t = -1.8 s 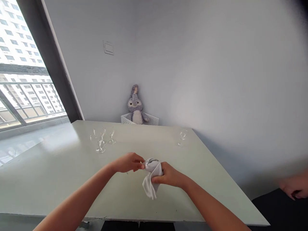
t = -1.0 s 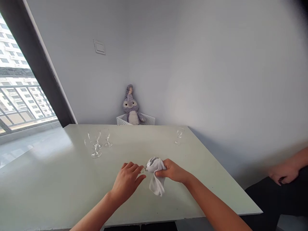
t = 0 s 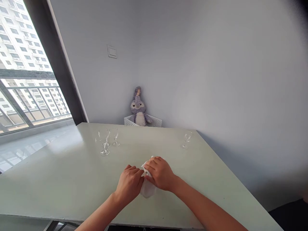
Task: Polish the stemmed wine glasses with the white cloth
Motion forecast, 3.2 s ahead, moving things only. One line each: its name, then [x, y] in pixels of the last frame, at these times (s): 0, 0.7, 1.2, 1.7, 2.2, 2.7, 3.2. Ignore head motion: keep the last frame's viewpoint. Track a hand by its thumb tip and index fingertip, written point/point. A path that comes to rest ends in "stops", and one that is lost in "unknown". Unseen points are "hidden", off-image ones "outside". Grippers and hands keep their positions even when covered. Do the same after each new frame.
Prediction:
white cloth: [148, 182] [157, 154] [158, 156] [148, 170] [152, 159] [140, 176] [140, 176]
clear stemmed wine glass: [147, 170] [152, 150] [162, 146] [144, 152] [143, 152] [130, 146] [168, 143]
left hand: [139, 175]/[141, 181] [146, 159]/[147, 162] [152, 155]/[154, 157] unknown
right hand: [146, 175]/[143, 167] [161, 149]/[158, 153] [156, 151]/[157, 154] [150, 157]/[148, 157] [155, 153]/[155, 153] [145, 159]/[149, 148] [166, 147]/[165, 147]

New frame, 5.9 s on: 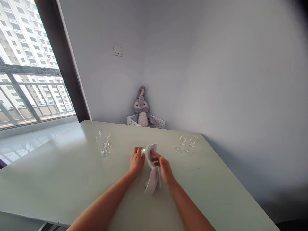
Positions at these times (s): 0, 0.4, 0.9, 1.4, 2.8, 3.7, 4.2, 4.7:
white cloth: [153, 169] [149, 171] [167, 181] [160, 176] [159, 154] [155, 162] [156, 158] [153, 163]
clear stemmed wine glass: [146, 152] [151, 157] [156, 166] [154, 159] [146, 149] [157, 149] [154, 151] [151, 155]
left hand: [143, 154]/[143, 148] [145, 157]/[149, 150] [153, 170]/[150, 177] [152, 162]/[148, 162] [147, 154]/[147, 161] [153, 161]/[154, 166] [153, 163]/[158, 161] [147, 152]/[152, 151]
right hand: [162, 157]/[154, 153] [152, 160]/[149, 160] [162, 175]/[161, 175] [158, 160]/[155, 161] [156, 161]/[156, 150] [158, 156]/[152, 154] [156, 159]/[158, 152] [159, 161]/[154, 153]

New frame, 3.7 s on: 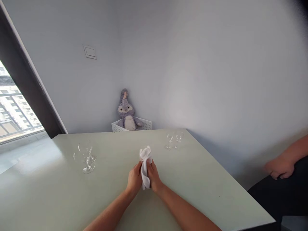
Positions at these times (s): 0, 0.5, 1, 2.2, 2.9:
white cloth: [145, 168] [147, 163] [144, 169] [148, 181] [147, 180]
clear stemmed wine glass: [145, 155] [142, 156] [141, 161] [148, 166] [163, 141]
left hand: [144, 167]/[145, 172] [144, 169]/[149, 166] [136, 159]/[141, 157] unknown
right hand: [147, 160]/[142, 160] [147, 164]/[148, 156] [149, 165]/[143, 158] [148, 162]/[147, 162] [161, 146]/[160, 148]

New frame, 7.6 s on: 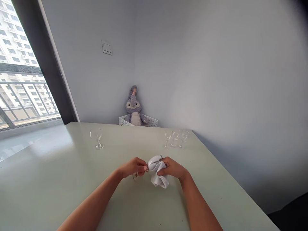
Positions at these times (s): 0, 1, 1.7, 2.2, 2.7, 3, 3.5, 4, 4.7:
white cloth: [158, 171] [164, 153] [157, 156] [152, 160] [153, 158] [141, 172] [139, 181] stops
clear stemmed wine glass: [151, 166] [147, 155] [155, 157] [157, 146] [137, 150] [136, 150] [136, 149] [173, 144] [166, 146]
left hand: [148, 168]/[147, 174] [145, 160]/[142, 169] [150, 166]/[148, 171] [144, 161]/[148, 161] [141, 150]/[140, 145] [140, 150]/[137, 144] [144, 154]/[138, 144] [146, 156]/[143, 151] [144, 155]/[144, 153]
right hand: [158, 174]/[158, 173] [169, 153]/[168, 157] [163, 149]/[158, 155] [153, 152]/[153, 158] [155, 151]/[151, 156] [140, 163]/[137, 165] [142, 166]/[141, 159] [170, 151]/[170, 156] [174, 150]/[172, 149]

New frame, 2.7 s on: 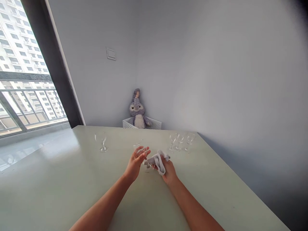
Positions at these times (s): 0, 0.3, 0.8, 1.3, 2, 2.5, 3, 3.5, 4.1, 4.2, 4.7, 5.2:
white cloth: [158, 162] [146, 176] [144, 186] [144, 186] [144, 186] [144, 186] [136, 187] [143, 186] [163, 161] [167, 159] [152, 165] [157, 170]
clear stemmed wine glass: [141, 153] [140, 153] [140, 152] [179, 147] [171, 148] stops
clear stemmed wine glass: [102, 142] [102, 142] [102, 142] [102, 142] [102, 142] [102, 142] [102, 142] [104, 142] [141, 148] [144, 150] [150, 157] [152, 161]
left hand: [145, 153]/[144, 148] [145, 153]/[141, 147] [149, 158]/[143, 147] [150, 160]/[148, 154] [149, 159]/[148, 156] [134, 149]/[134, 147] [103, 146]/[89, 145] [110, 146]/[98, 142] [137, 154]/[135, 144] [140, 157]/[138, 145] [145, 162]/[148, 150] [150, 164]/[149, 161]
right hand: [160, 154]/[156, 159] [145, 167]/[142, 169] [147, 170]/[146, 162] [175, 154]/[175, 159] [180, 153]/[177, 152] [188, 152]/[185, 150] [143, 182]/[141, 181] [141, 176]/[142, 181] [170, 151]/[166, 151] [172, 151]/[168, 152] [148, 167]/[145, 163] [155, 167]/[152, 166]

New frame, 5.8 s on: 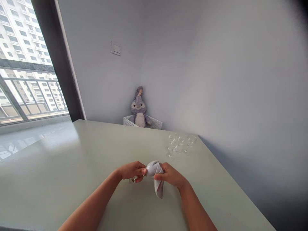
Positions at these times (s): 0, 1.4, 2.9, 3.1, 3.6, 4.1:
white cloth: [156, 176] [157, 174] [162, 175] [162, 169] [153, 159] [152, 155]
clear stemmed wine glass: [150, 169] [152, 167] [156, 171] [155, 166] [154, 161] [152, 153]
left hand: [148, 171]/[143, 181] [148, 167]/[142, 178] [153, 170]/[150, 182] [150, 167]/[148, 177] [150, 171]/[147, 175] [146, 160]/[146, 151]
right hand: [155, 178]/[156, 179] [157, 172]/[153, 171] [165, 181]/[161, 180] [167, 166]/[164, 171] [153, 160]/[149, 160] [154, 158]/[150, 159]

